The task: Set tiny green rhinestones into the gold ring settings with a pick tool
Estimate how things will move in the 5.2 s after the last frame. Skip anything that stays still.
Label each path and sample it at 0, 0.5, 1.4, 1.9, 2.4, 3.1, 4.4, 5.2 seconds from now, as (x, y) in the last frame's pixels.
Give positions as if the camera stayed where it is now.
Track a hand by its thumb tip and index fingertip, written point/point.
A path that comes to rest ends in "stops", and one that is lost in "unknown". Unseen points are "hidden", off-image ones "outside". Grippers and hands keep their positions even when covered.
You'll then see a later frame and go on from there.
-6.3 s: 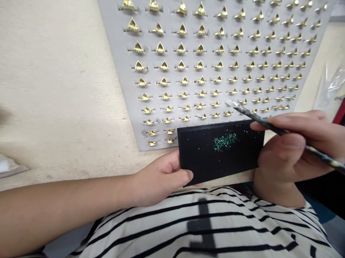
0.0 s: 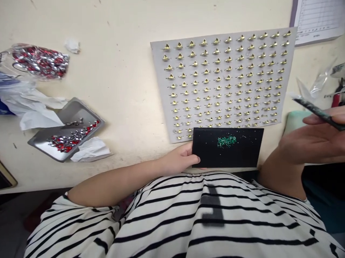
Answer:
black tray of green rhinestones: (227, 148) (222, 144) (215, 138) stops
patterned pick tool with white tip: hidden (288, 130) hidden hidden hidden (261, 128) (261, 143) (262, 144)
left hand: (202, 162)/(211, 152) (197, 160)/(203, 159) (195, 157)/(200, 160) (195, 157)/(201, 160) (195, 157)/(201, 161) (195, 157)/(198, 161) stops

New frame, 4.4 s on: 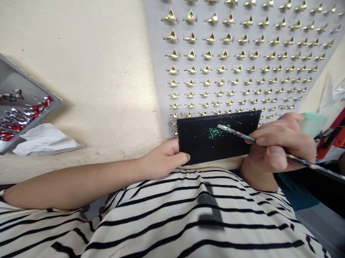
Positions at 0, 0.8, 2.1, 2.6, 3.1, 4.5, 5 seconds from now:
patterned pick tool with white tip: (281, 153) (283, 156) (289, 138) (288, 137) (289, 136) (285, 157) (282, 155)
right hand: (269, 144)/(254, 143) (275, 150)/(259, 148) (276, 124)/(264, 112) (267, 121)/(255, 113) (270, 120)/(259, 111) (284, 153)/(257, 147) unknown

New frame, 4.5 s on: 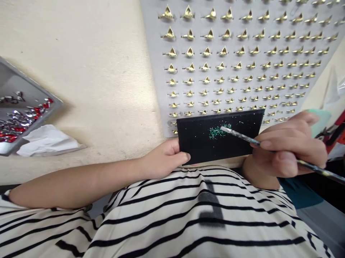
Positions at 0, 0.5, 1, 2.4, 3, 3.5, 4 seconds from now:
black tray of green rhinestones: (220, 136) (220, 137) (220, 136) (221, 144) (220, 157) stops
patterned pick tool with white tip: (286, 155) (283, 154) (280, 152) (302, 138) (295, 145) (308, 148) (309, 152)
left hand: (192, 158)/(196, 162) (192, 157)/(193, 161) (192, 157)/(194, 161) (193, 165)/(197, 169) (192, 171)/(191, 173) (192, 171)/(197, 173) (192, 171)/(197, 175)

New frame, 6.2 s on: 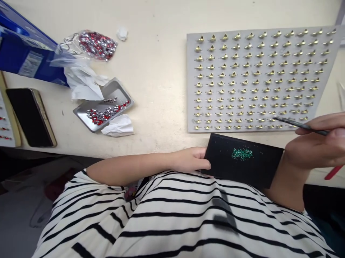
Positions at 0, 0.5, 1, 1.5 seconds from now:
black tray of green rhinestones: (241, 161) (187, 94) (150, 63) (153, 64)
patterned pick tool with white tip: hidden hidden (329, 128) (322, 130)
left hand: (210, 169)/(218, 168) (167, 135)/(170, 124) (155, 99)/(156, 84) (153, 101)/(158, 103)

